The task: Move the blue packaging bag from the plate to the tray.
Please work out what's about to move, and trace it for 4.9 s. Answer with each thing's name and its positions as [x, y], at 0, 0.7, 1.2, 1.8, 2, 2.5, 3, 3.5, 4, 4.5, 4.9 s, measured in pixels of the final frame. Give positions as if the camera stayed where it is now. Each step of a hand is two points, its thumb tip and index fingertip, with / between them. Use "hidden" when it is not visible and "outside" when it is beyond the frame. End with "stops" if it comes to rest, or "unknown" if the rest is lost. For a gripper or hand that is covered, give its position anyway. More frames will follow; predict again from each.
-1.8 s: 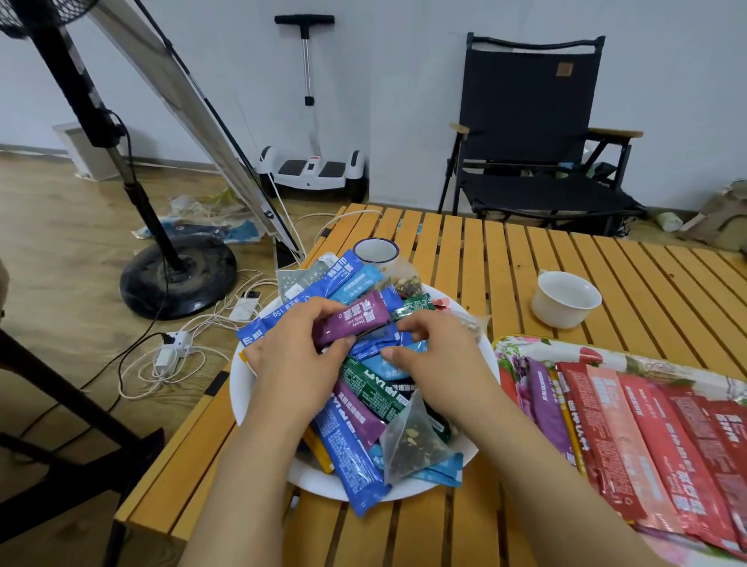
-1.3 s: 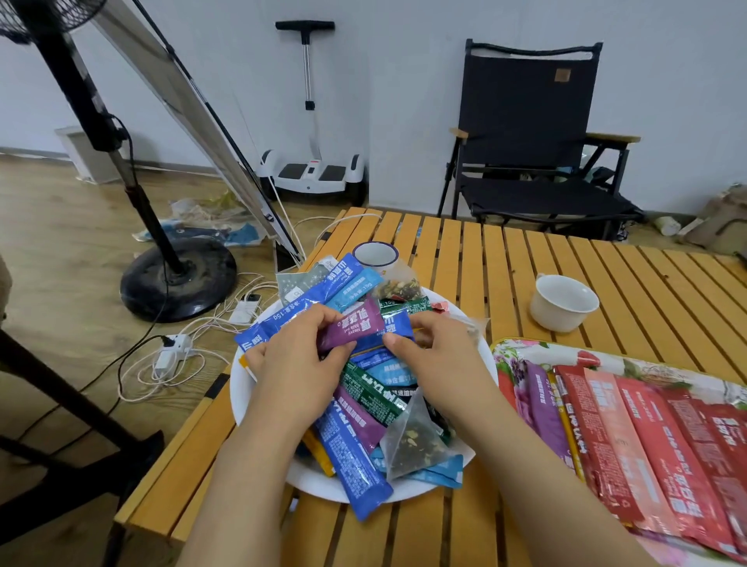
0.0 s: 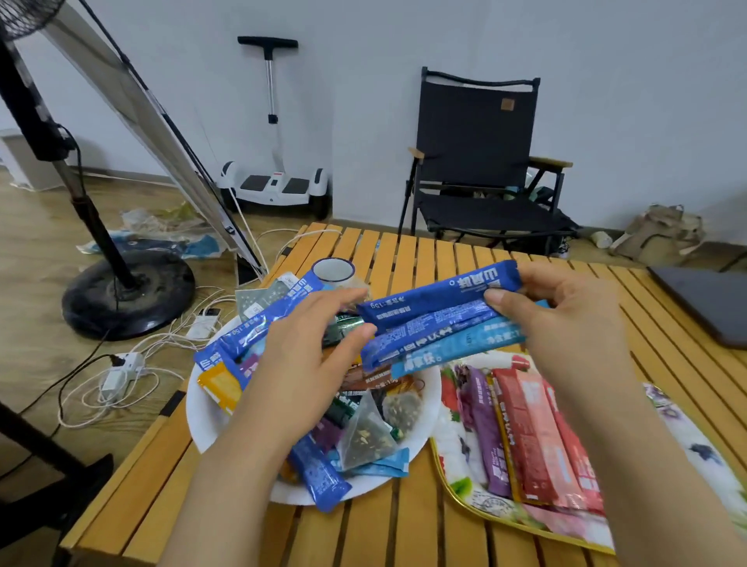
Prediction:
bunch of three blue sachets: [441, 321] [550, 412] [511, 428] [496, 418] [496, 419] [502, 433] [505, 428] [489, 411] stops
light blue sachet: [379, 464] [379, 464] [379, 464] [379, 464] [379, 464] [379, 464] [379, 464] [379, 464] [379, 464] [379, 464] [359, 460]
dark blue sachet: [313, 465] [313, 465] [313, 465] [313, 465] [313, 465] [313, 465] [313, 465] [313, 465] [301, 448] [300, 444] [272, 413]
pyramid tea bag: [366, 436] [366, 436] [366, 436] [366, 436] [366, 436] [366, 436] [366, 436] [362, 436] [357, 435] [357, 411] [342, 458]
left hand: [372, 323]/[373, 285] [525, 408]/[540, 356] [503, 419]/[503, 374] [521, 488]/[523, 402] [519, 482]/[524, 400] [516, 481]/[516, 391] [524, 438]/[516, 377] [431, 370]/[455, 353] [304, 419]/[277, 423] [302, 404]/[268, 418] [283, 378]/[266, 393]
right hand: [485, 284]/[480, 283] [565, 378]/[555, 374] [509, 384]/[527, 348] [508, 392]/[502, 354] [501, 386]/[482, 349] [498, 384]/[483, 356] [517, 421]/[501, 361] [508, 354]/[490, 334] [344, 468]/[356, 445] [375, 398]/[398, 412] [355, 475]/[342, 432]

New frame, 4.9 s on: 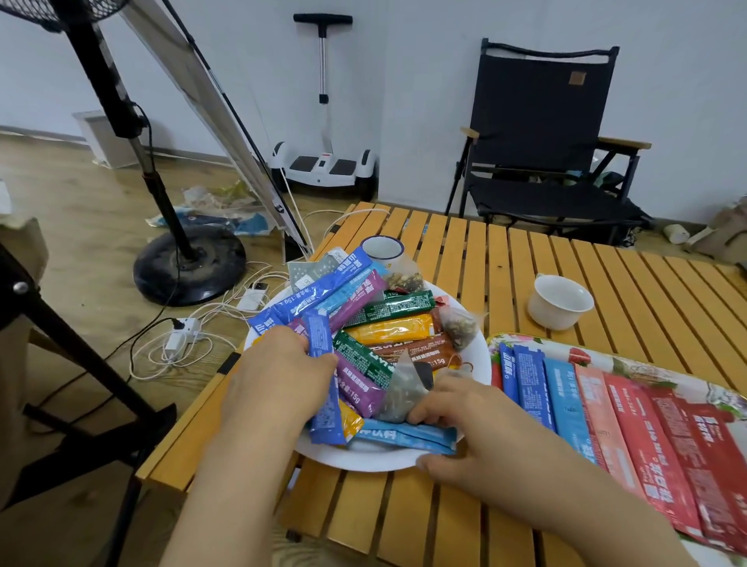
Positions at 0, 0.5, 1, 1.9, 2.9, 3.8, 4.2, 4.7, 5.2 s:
light blue sachet: [405, 435] [430, 388] [455, 375] [527, 375] [586, 432] [661, 434] stops
dark blue sachet: [323, 380] [294, 265] [330, 299] [324, 301] [309, 279] [474, 298] [538, 335] [526, 342] [591, 361]
dark blue sachet: [320, 288] [320, 288] [339, 292] [347, 294] [334, 255] [519, 271] [554, 323] [554, 352] [637, 380]
light blue sachet: [342, 295] [342, 295] [353, 279] [363, 289] [356, 263] [547, 311] [651, 386] [602, 439] [618, 441]
left hand: [334, 348]/[317, 361] [292, 278]/[292, 286] [330, 314]/[313, 317] [356, 324]/[321, 313] [346, 288]/[330, 282] [519, 332]/[508, 329] [573, 347]/[568, 360] [580, 367]/[554, 371] [662, 421]/[616, 385]
right hand: [401, 449]/[389, 406] [458, 346]/[450, 367] [507, 322]/[483, 335] [561, 311]/[531, 336] [568, 408]/[587, 397] [607, 304]/[571, 329] [637, 358]/[629, 349] [600, 405]/[609, 395] [629, 374]/[617, 382]

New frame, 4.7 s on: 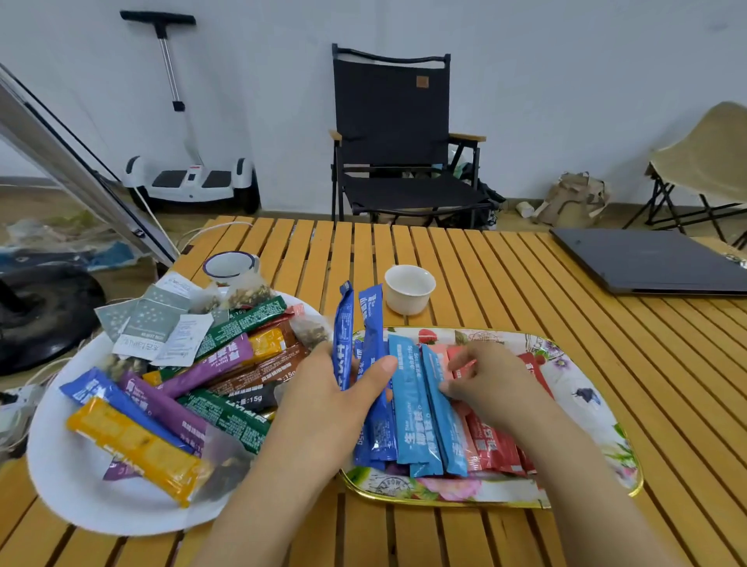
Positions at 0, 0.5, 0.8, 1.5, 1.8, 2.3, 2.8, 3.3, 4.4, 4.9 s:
dark blue sachet: [343, 341] [401, 347] [365, 328] [363, 328] [378, 372] [392, 377] [396, 381] [397, 374] [458, 402] [461, 410]
dark blue sachet: [371, 345] [446, 354] [462, 394] [474, 373] [469, 376] [472, 380] [465, 398] [466, 412] [466, 412] hidden
left hand: [394, 354]/[373, 363] [459, 387]/[424, 364] [372, 333]/[387, 356] [365, 328]/[389, 355] [369, 329]/[395, 333] [385, 327]/[406, 335] [394, 342]/[405, 343] [394, 355]/[401, 337] [448, 422]/[436, 357] [459, 462]/[440, 363]
right hand: [439, 379]/[446, 367] [444, 348]/[437, 357] [454, 366]/[454, 366] [461, 344]/[455, 346] [460, 328]/[463, 373] [456, 351]/[450, 356] [456, 354]/[472, 364] [483, 356]/[483, 377] [453, 389]/[481, 384] [455, 399]/[478, 387]

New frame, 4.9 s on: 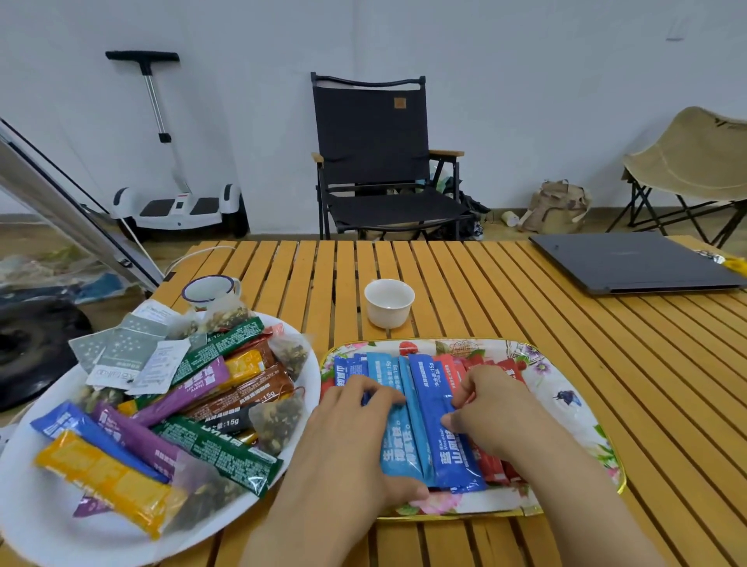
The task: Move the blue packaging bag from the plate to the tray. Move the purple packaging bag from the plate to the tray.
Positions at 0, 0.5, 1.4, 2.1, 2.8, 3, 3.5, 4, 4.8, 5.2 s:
dark blue sachet: [93, 437] [93, 437] [96, 439] [106, 456] [70, 446] outside [164, 402] [450, 384] [420, 416] [394, 419]
yellow sachet: [107, 482] [107, 482] [107, 482] [126, 466] [118, 479] [120, 481] [122, 489] stops
pyramid tea bag: [200, 491] [200, 491] [176, 487] [186, 476] [206, 470] [212, 467] [222, 481] stops
left hand: [437, 474]/[415, 375] [379, 404]/[362, 346] [85, 450]/[66, 408] [75, 406]/[56, 387] [68, 420]/[40, 420] outside [159, 348]/[139, 329] [379, 421]/[376, 385] [369, 411]/[367, 376] [164, 407]/[171, 379]
right hand: [434, 410]/[458, 397] [454, 359]/[457, 381] [206, 448]/[196, 431] [174, 488]/[193, 453] [177, 475]/[188, 450] [170, 479]/[186, 445] [242, 394]/[226, 382] [457, 381]/[467, 382] [419, 386]/[429, 384] [305, 367]/[290, 356]

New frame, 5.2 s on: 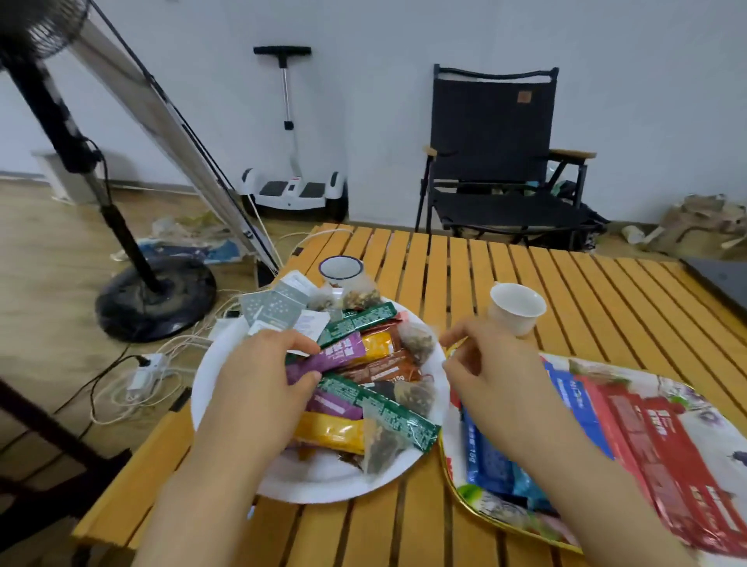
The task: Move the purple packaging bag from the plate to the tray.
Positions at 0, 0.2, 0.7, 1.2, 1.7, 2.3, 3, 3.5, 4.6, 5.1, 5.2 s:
purple sachet: [329, 357] [329, 357] [329, 357] [330, 353] [320, 325] [343, 337] [306, 291] [390, 271] [543, 400] [610, 403] [633, 401]
purple sachet: [333, 404] [333, 404] [294, 403] [304, 373] [299, 348] [332, 348] [301, 300] [388, 280] [536, 403] [572, 410] [590, 407]
purple sachet: [277, 442] [277, 442] [277, 442] [277, 442] [331, 425] [338, 430] [319, 395] [453, 340] [649, 453] [698, 465] [698, 465]
left hand: [317, 367]/[324, 344] [318, 371]/[324, 343] [305, 402]/[307, 384] [304, 370]/[299, 368] [304, 352]/[300, 346] [334, 355]/[329, 345] [302, 309]/[299, 307] [381, 290]/[390, 282] [555, 369]/[547, 376] [621, 409]/[586, 393] [645, 409]/[610, 400]
right hand: [449, 358]/[438, 345] [377, 365]/[375, 349] [355, 387]/[354, 372] [359, 392]/[355, 378] [337, 428]/[334, 398] [365, 411]/[352, 406] [362, 371]/[367, 378] [526, 320]/[513, 327] [650, 451]/[647, 431] [622, 364]/[610, 395] [647, 353]/[635, 387]

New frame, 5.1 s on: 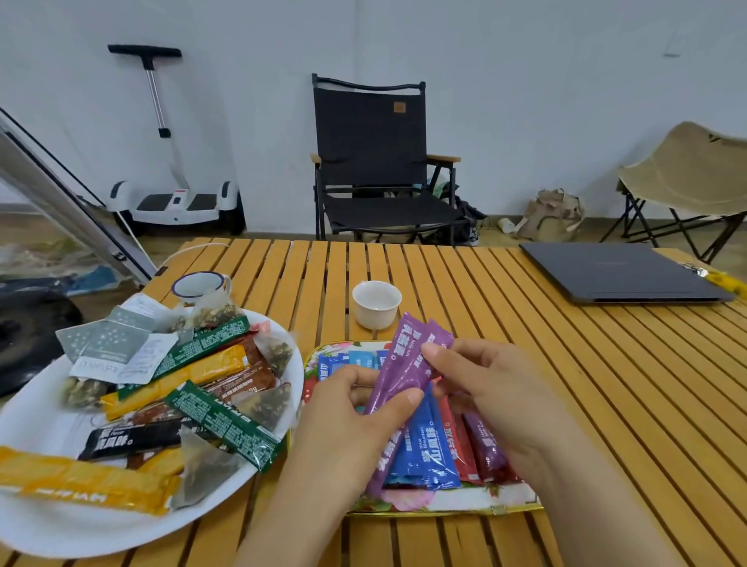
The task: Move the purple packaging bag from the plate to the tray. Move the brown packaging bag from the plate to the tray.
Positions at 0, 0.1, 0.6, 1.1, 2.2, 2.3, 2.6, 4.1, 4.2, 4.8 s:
purple sachet: [414, 380] [431, 375] [552, 409] [524, 451] [504, 417] [502, 418] [512, 419] [407, 390] stops
purple sachet: [393, 392] [405, 386] [444, 410] [453, 406] stops
brown sachet: [222, 390] [222, 390] [222, 390] [222, 390] [222, 390] [222, 390] [222, 390] [222, 390] [222, 390] [180, 396]
left hand: [419, 383]/[399, 375] [429, 380]/[417, 377] [462, 395]/[435, 338] [475, 411]/[458, 365] [487, 422]/[475, 371] [486, 421]/[473, 370] [483, 404]/[471, 367] [149, 445]/[152, 396] [151, 445]/[153, 397] [102, 433]/[149, 379]
right hand: [420, 344]/[420, 372] [441, 332]/[440, 361] [528, 346]/[521, 364] [483, 393]/[495, 402] [503, 407]/[498, 385] [504, 407]/[495, 392] [516, 386]/[505, 381] [226, 398]/[245, 357] [224, 400]/[243, 364] [239, 381]/[210, 372]

